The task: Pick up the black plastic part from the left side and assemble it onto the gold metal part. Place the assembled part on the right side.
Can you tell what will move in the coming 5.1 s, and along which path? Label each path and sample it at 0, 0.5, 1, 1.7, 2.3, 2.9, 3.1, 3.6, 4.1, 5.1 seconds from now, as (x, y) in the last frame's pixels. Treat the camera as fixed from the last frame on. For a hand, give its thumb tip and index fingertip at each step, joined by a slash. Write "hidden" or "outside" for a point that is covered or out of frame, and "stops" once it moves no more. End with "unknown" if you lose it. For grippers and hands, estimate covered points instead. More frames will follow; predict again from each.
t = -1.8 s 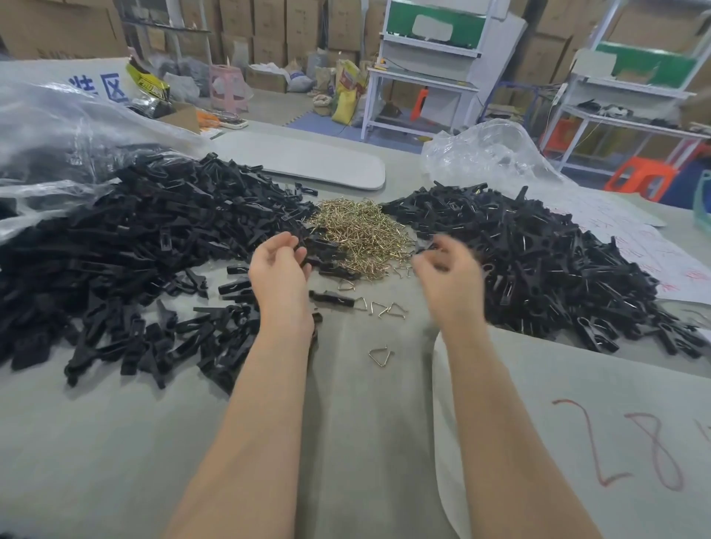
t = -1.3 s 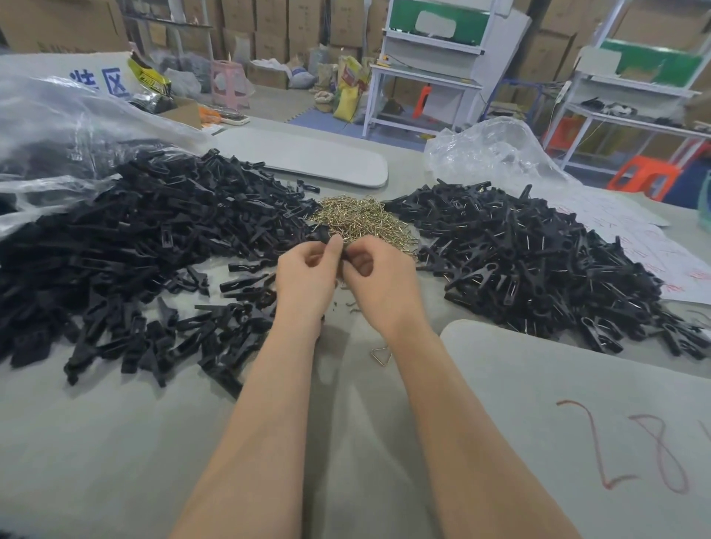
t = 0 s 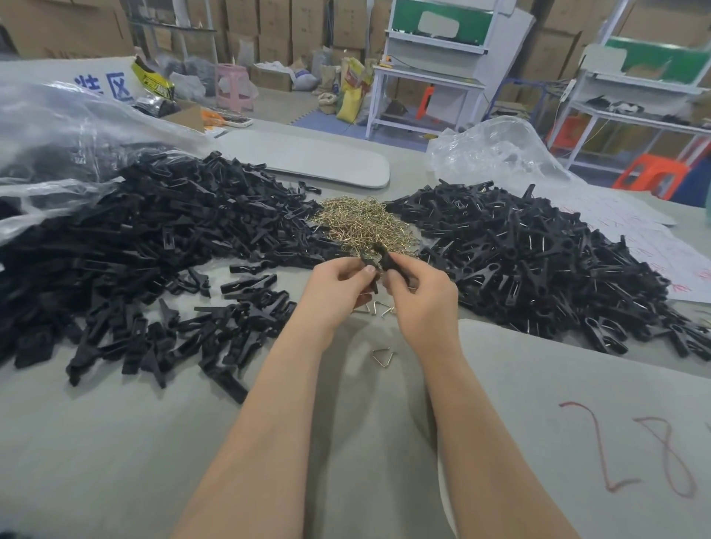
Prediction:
black clip half with gold spring: (368, 268) (372, 270) (375, 266) (373, 264) (254, 211) (355, 251) (373, 263) stops
left hand: (371, 269)/(382, 271) (375, 273)/(386, 273) (380, 273)/(393, 270) (376, 267)/(389, 266) (263, 213)/(260, 205) (359, 255)/(362, 245) (376, 270)/(388, 264) (379, 277)/(394, 269) stops
right hand: (393, 270)/(385, 251) (395, 268)/(386, 255) (395, 269)/(388, 257) (392, 268)/(391, 259) (301, 326)/(289, 310) (403, 262)/(395, 249) (387, 269)/(385, 255) (395, 272)/(391, 263) (394, 272)/(387, 262) (395, 267)/(394, 260)

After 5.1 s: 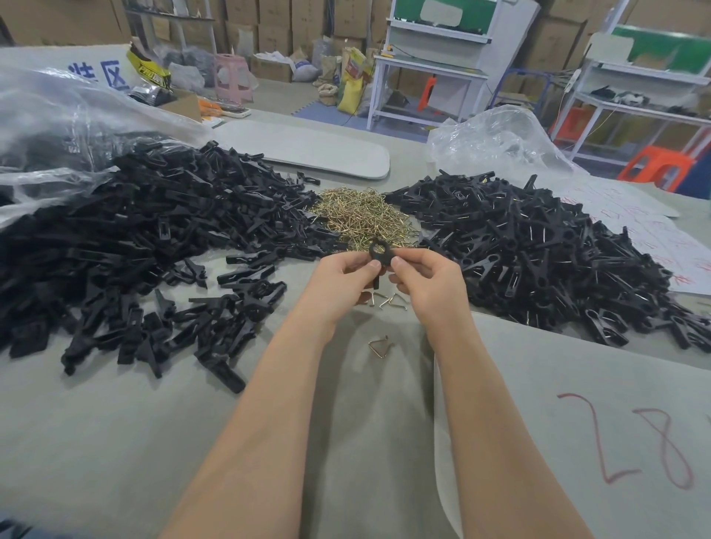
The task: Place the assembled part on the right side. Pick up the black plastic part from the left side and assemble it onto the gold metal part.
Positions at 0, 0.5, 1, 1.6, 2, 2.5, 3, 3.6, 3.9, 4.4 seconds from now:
black clip half with gold spring: (375, 257) (370, 256) (285, 190) (321, 230) (369, 256) (369, 254) (373, 256) (360, 240) (321, 189) (299, 200)
black plastic clip half: hidden hidden hidden (349, 243) (380, 251) (381, 252) (383, 253) (391, 248) hidden hidden
left hand: (377, 263)/(389, 261) (373, 264)/(388, 261) (286, 195)/(283, 181) (325, 234)/(326, 225) (369, 262)/(383, 257) (369, 260)/(379, 260) (375, 265)/(387, 261) (365, 247)/(377, 246) (325, 197)/(324, 180) (298, 203)/(300, 194)
right hand: (393, 258)/(392, 250) (388, 259)/(384, 252) (291, 256)/(279, 244) (355, 251)/(359, 250) (385, 261)/(383, 247) (387, 259)/(384, 247) (388, 258)/(385, 249) (393, 255)/(400, 251) (309, 248)/(292, 260) (299, 284)/(282, 283)

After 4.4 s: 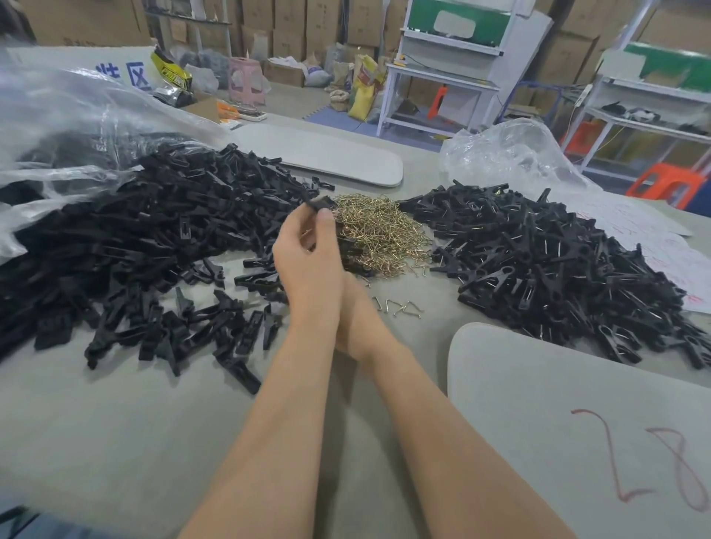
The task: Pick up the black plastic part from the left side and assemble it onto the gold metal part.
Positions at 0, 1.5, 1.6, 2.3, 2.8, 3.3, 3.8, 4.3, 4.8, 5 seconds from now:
black clip half with gold spring: (321, 206) (391, 258) (391, 259) (351, 194) (322, 206) (391, 258) (391, 256) (340, 184) (332, 197) (378, 256)
black plastic clip half: hidden (293, 299) (293, 299) (293, 299) (347, 278) (403, 257) (404, 256) hidden hidden hidden
black plastic clip half: hidden (249, 334) (249, 334) (249, 334) (249, 334) (249, 334) (249, 334) (249, 334) (352, 282) (394, 260)
left hand: (320, 209)/(322, 199) (394, 259)/(407, 258) (394, 260)/(405, 260) (352, 203)/(353, 190) (322, 215)/(318, 206) (391, 261)/(396, 254) (396, 263)/(400, 258) (343, 194)/(342, 181) (331, 201)/(330, 191) (377, 254)/(379, 245)
right hand: (316, 288)/(299, 286) (408, 262)/(405, 248) (409, 262)/(406, 248) (343, 268)/(334, 264) (335, 275)/(334, 268) (406, 267)/(404, 245) (409, 265)/(407, 257) (315, 265)/(314, 252) (321, 307)/(310, 293) (399, 261)/(396, 245)

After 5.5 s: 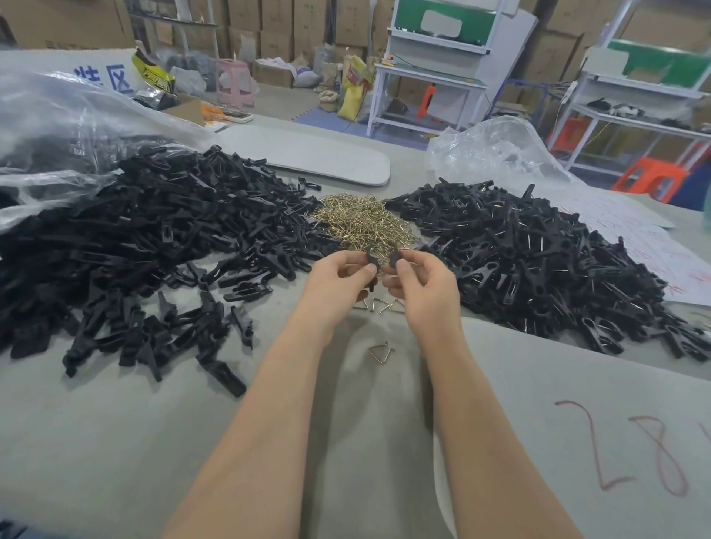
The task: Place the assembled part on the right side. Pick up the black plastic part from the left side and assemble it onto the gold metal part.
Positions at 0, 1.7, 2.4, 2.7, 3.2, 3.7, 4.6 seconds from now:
black clip half with gold spring: (372, 262) (291, 193) (332, 238) (364, 265) (364, 261) (370, 264) (335, 192)
black plastic clip half: (242, 326) hidden (355, 271) (378, 276) (381, 269) (382, 262) hidden
left hand: (371, 267)/(375, 258) (292, 199)/(290, 191) (335, 240)/(334, 235) (366, 271)/(364, 267) (364, 264)/(365, 255) (371, 270)/(376, 260) (339, 207)/(340, 191)
right hand: (402, 262)/(396, 251) (298, 309)/(289, 311) (376, 280)/(362, 264) (382, 278)/(382, 246) (380, 268)/(382, 240) (390, 265)/(385, 248) (342, 267)/(347, 265)

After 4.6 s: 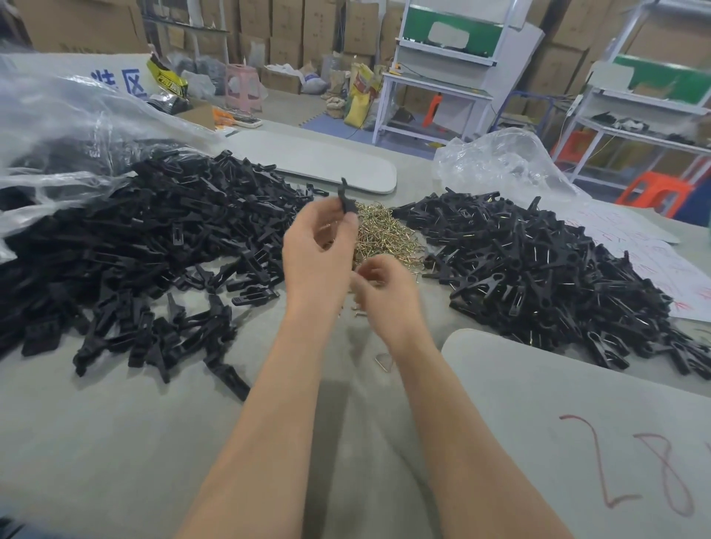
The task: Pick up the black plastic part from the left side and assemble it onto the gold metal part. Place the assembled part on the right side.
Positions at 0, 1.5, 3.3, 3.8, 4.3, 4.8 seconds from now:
black clip half with gold spring: (347, 201) (369, 272) (314, 203) (375, 274) stops
black plastic clip half: (234, 382) (381, 270) hidden hidden hidden hidden
left hand: (350, 216)/(352, 200) (371, 279)/(369, 269) (317, 212)/(316, 201) (376, 279)/(377, 276) (374, 280)/(379, 272) (376, 279)/(382, 271)
right hand: (350, 275)/(355, 273) (384, 276)/(389, 266) (329, 287)/(317, 278) (391, 273)/(398, 267) (395, 278)/(399, 260) (393, 277)/(394, 256)

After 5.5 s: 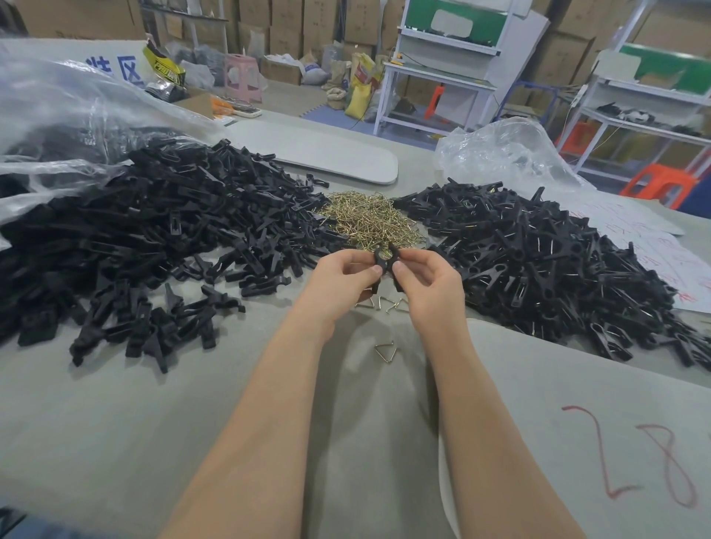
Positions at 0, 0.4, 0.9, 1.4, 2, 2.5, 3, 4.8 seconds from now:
black clip half with gold spring: (379, 263) (377, 263) (379, 263) (378, 263) (376, 262) (376, 262) (376, 262) (323, 212)
left hand: (378, 269)/(383, 261) (379, 269)/(381, 261) (379, 270)/(383, 262) (379, 270)/(382, 262) (377, 266)/(379, 261) (378, 269)/(381, 262) (375, 269)/(381, 260) (327, 217)/(326, 206)
right hand: (397, 263)/(398, 251) (395, 265)/(394, 251) (397, 264)/(397, 253) (397, 266)/(401, 252) (393, 267)/(396, 256) (389, 268)/(393, 258) (391, 269)/(394, 257) (359, 262)/(362, 258)

